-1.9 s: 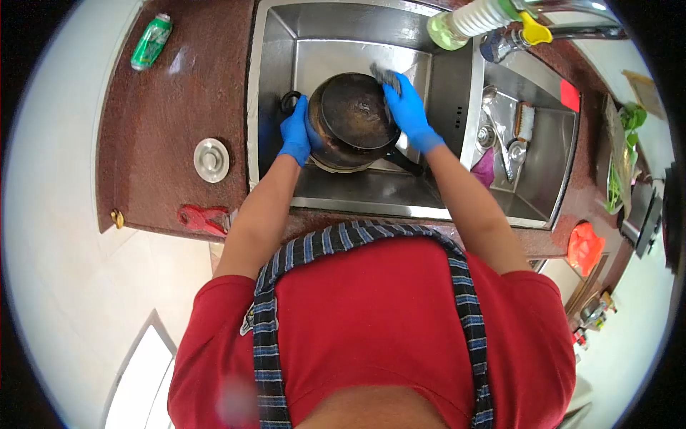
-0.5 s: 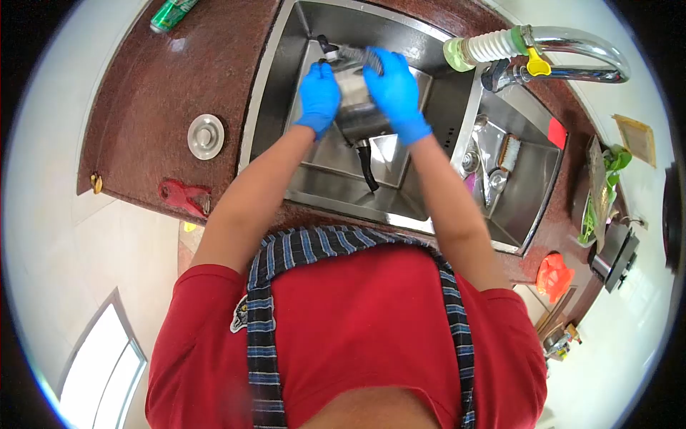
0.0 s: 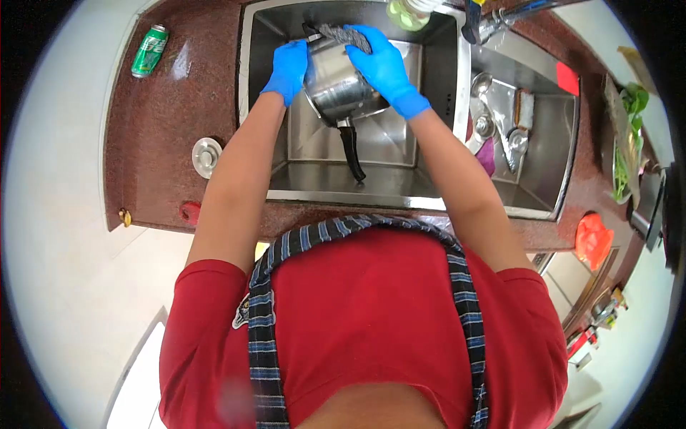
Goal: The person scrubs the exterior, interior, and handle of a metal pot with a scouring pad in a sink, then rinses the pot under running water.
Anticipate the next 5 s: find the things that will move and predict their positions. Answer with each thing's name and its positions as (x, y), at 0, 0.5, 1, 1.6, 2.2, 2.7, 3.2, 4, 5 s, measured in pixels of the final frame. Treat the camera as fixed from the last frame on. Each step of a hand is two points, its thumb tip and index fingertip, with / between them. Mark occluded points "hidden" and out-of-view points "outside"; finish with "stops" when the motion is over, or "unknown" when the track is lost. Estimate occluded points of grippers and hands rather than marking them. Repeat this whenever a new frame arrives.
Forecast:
gray steel wool scouring pad: (347, 38) (348, 35) (360, 53) (365, 91) (365, 88) (368, 86) (396, 63) (384, 88) (388, 48)
left hand: (301, 44)/(307, 50) (313, 44)/(315, 51) (313, 68)/(304, 62) (333, 59)/(328, 49) (325, 62)/(321, 51) (329, 54)/(325, 45) (331, 52)/(327, 45) stops
right hand: (349, 48)/(353, 28) (345, 50)/(353, 27) (356, 65)/(368, 50) (362, 99)/(375, 79) (361, 92)/(376, 78) (369, 86)/(379, 77) (386, 70)/(383, 68) (378, 86)/(389, 79) (381, 53)/(383, 53)

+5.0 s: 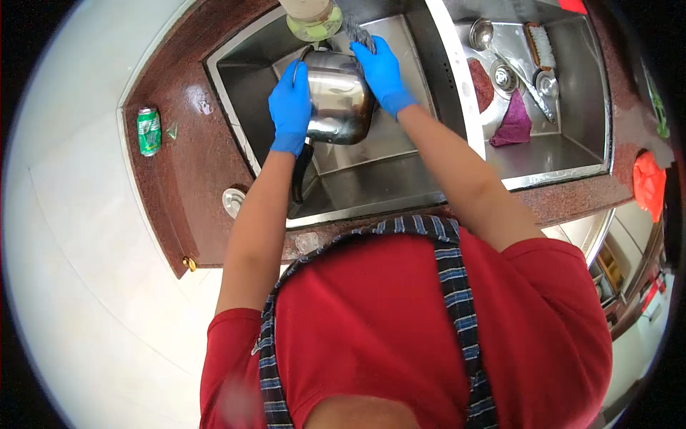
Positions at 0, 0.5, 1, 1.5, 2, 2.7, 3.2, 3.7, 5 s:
steel pot with black handle: (336, 97) (344, 97) (340, 103) (342, 99) (355, 137) (346, 132) (343, 137) (341, 137) (329, 142)
gray steel wool scouring pad: (360, 36) (355, 32) (340, 51) (355, 34) (358, 75) (310, 60) (298, 135) (330, 152) (283, 122)
left hand: (302, 68)/(297, 64) (314, 63)/(309, 56) (315, 64)/(310, 59) (323, 135)/(319, 130) (298, 143)/(324, 144) (297, 149)/(326, 146) (303, 157)/(330, 162) (304, 155)/(331, 156) (315, 181)/(335, 173)
right hand: (353, 46)/(359, 44) (350, 38)/(354, 39) (336, 71)/(349, 55) (350, 43)/(358, 41) (355, 90)/(361, 80) (311, 73)/(323, 69) (309, 145)/(303, 115) (331, 157)/(320, 134) (287, 138)/(292, 114)

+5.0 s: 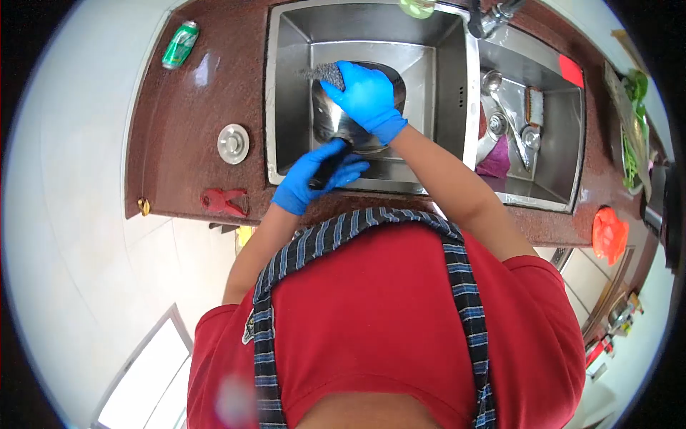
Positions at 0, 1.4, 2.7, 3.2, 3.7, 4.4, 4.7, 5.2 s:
steel pot with black handle: (358, 107) (351, 114) (355, 113) (354, 117) (376, 128) (389, 116) (393, 108) (402, 93)
gray steel wool scouring pad: (328, 75) (349, 66) (329, 84) (367, 62) (449, 101) (447, 85) (415, 65) (400, 42)
left hand: (332, 136)/(349, 139) (355, 159)/(354, 164) (362, 166)/(358, 167) (353, 156)/(350, 163) (356, 156)/(349, 158) (352, 90)/(358, 96) (401, 69)/(395, 57) (398, 62)/(385, 41)
right hand: (326, 88)/(338, 73) (349, 76)/(360, 68) (334, 94)/(335, 82) (365, 70)/(364, 66) (458, 91)/(429, 80) (455, 76)/(430, 65) (405, 70)/(416, 61) (398, 47)/(401, 37)

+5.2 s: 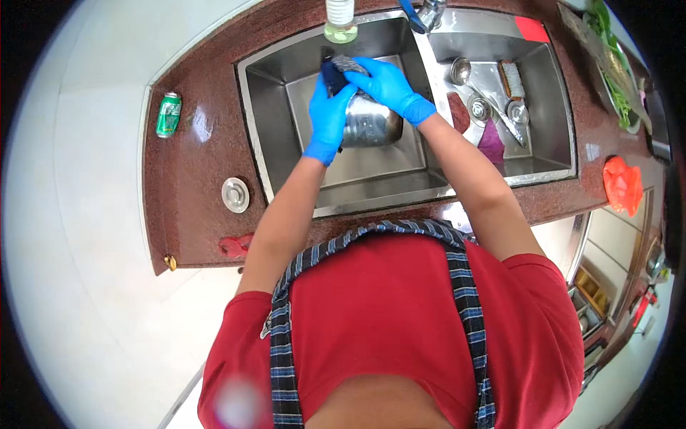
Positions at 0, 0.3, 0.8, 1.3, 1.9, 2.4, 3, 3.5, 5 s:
steel pot with black handle: (367, 113) (345, 117) (352, 134) (356, 142) (371, 140) (357, 143) (351, 141) (356, 147) (358, 147)
gray steel wool scouring pad: (349, 65) (346, 61) (337, 140) (324, 90) (343, 78) (318, 90) (339, 124) (317, 112) (314, 95)
left hand: (352, 85)/(337, 69) (295, 99)/(298, 98) (315, 113)/(320, 116) (315, 127)/(322, 132) (329, 124)/(332, 131) (314, 131)/(318, 134) stops
right hand: (347, 72)/(351, 60) (340, 60)/(337, 56) (343, 140)/(336, 116) (327, 103)/(337, 97) (346, 91)/(358, 87) (325, 100)/(333, 96) (341, 128)/(335, 105) (327, 121)/(331, 107) (322, 105)/(333, 104)

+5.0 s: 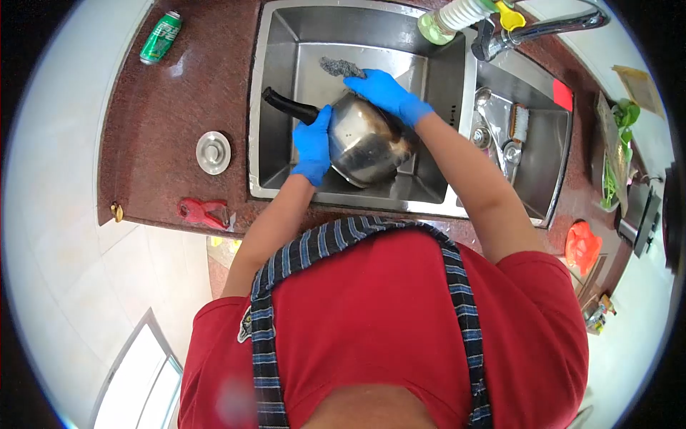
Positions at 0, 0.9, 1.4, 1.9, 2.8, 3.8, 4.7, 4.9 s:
steel pot with black handle: (369, 139) (367, 134) (372, 136) (368, 130) (368, 133) (359, 112) (364, 103) (358, 103)
gray steel wool scouring pad: (342, 69) (365, 98) (341, 63) (359, 163) (409, 83) (359, 50) (367, 40) (383, 102)
left hand: (329, 107)/(328, 113) (326, 107)/(327, 112) (332, 102)/(331, 107) (327, 105)/(330, 111) (330, 103)/(337, 117) (333, 75)/(335, 91) (336, 78)/(322, 68) (334, 78)/(321, 68)
right hand: (350, 84)/(356, 85) (364, 113)/(371, 90) (345, 81)/(354, 78) (368, 156)/(362, 119) (406, 90)/(397, 97) (359, 68)/(359, 65) (367, 55)/(364, 59) (380, 100)/(390, 79)

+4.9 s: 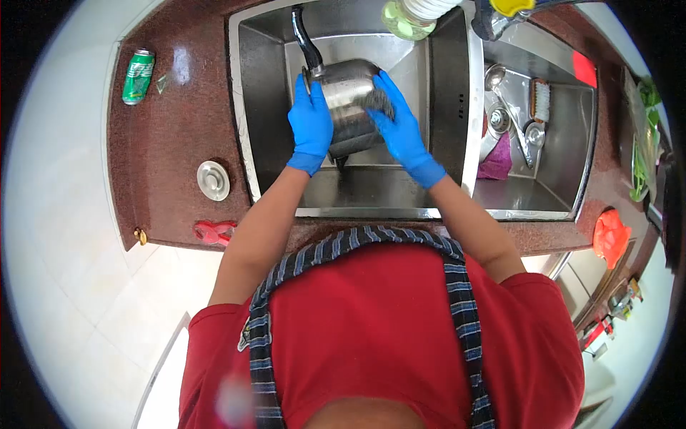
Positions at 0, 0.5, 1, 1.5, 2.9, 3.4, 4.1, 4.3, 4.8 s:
gray steel wool scouring pad: (375, 103) (355, 30) (434, 100) (334, 62) hidden hidden hidden (329, 65) hidden
right hand: (372, 102)/(380, 75) (360, 44)/(358, 38) (446, 91)/(425, 70) (348, 62)/(336, 54) (319, 76)/(320, 74) (321, 71)/(327, 69) (318, 77)/(317, 75) (328, 65)/(326, 64) (352, 107)/(342, 91)

